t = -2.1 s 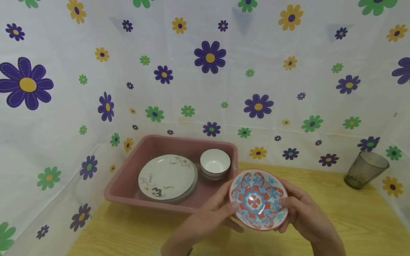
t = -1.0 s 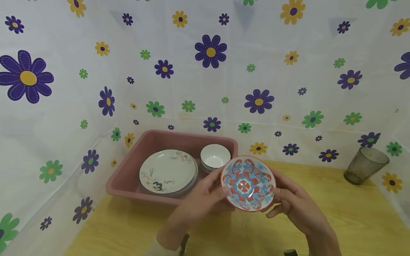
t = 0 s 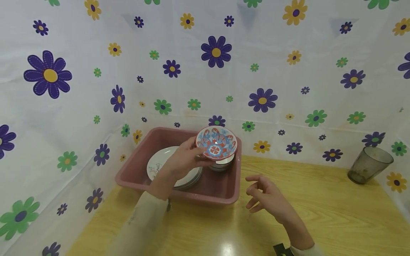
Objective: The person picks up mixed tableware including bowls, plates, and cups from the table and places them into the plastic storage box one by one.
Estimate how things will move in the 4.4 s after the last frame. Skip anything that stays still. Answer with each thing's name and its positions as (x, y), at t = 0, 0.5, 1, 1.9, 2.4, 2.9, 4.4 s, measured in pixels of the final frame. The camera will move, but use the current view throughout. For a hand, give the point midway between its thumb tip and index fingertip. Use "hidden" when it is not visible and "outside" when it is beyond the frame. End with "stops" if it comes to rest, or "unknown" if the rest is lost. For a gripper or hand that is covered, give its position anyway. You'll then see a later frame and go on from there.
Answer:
red and blue patterned bowl: (217, 144) (216, 137) (218, 143) (219, 152) stops
left hand: (200, 140) (203, 137) (202, 143) (200, 149) (202, 149) (201, 151) (199, 139)
right hand: (238, 180) (229, 184) (226, 186) stops

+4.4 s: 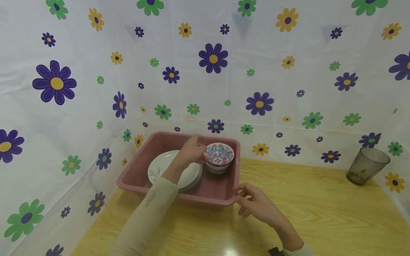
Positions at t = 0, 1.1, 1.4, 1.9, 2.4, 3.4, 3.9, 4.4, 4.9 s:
left hand: (198, 142) (215, 162) (214, 164) (209, 164) (209, 166) (213, 170) (214, 172) (216, 176) (216, 177)
right hand: (226, 189) (230, 190) (232, 191) (234, 189) (240, 186) (282, 171) (322, 175) (355, 173) (365, 169)

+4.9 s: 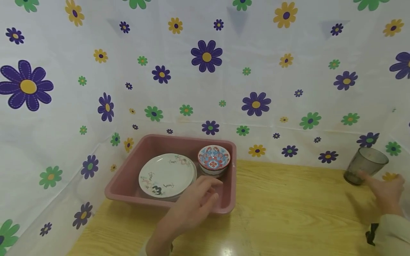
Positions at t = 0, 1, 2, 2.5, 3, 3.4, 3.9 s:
smoky gray translucent cup: (366, 166) (366, 166) (364, 165) (362, 165) (358, 168) (354, 169) (346, 170)

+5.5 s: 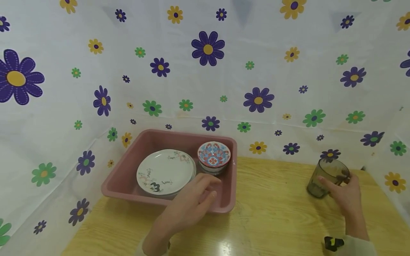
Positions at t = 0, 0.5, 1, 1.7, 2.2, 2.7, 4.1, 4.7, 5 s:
smoky gray translucent cup: (327, 178) (320, 176) (310, 172) (296, 171) (279, 177) (263, 191) (247, 207) (246, 206) (239, 197)
left hand: (211, 184) (211, 184) (211, 184) (212, 181) (217, 182) (226, 190) (231, 201) (228, 200) (223, 191)
right hand: (319, 171) (311, 170) (302, 166) (288, 168) (269, 175) (253, 188) (239, 202) (238, 200) (232, 194)

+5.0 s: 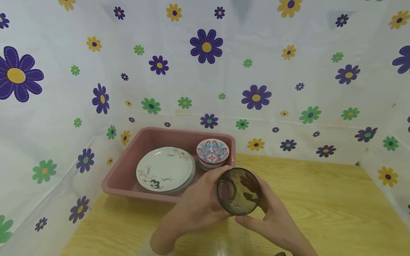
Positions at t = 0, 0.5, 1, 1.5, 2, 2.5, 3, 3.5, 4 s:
smoky gray translucent cup: (238, 191) (223, 177) (211, 165) (206, 159) (206, 162) (208, 165) (208, 168) (209, 172) (209, 173)
left hand: (222, 186) (213, 175) (202, 165) (197, 159) (197, 159) (198, 162) (200, 165) (200, 168) (200, 169)
right hand: (232, 189) (222, 176) (218, 173) (222, 171) (224, 172) (225, 173) (223, 175) (222, 176) (219, 177)

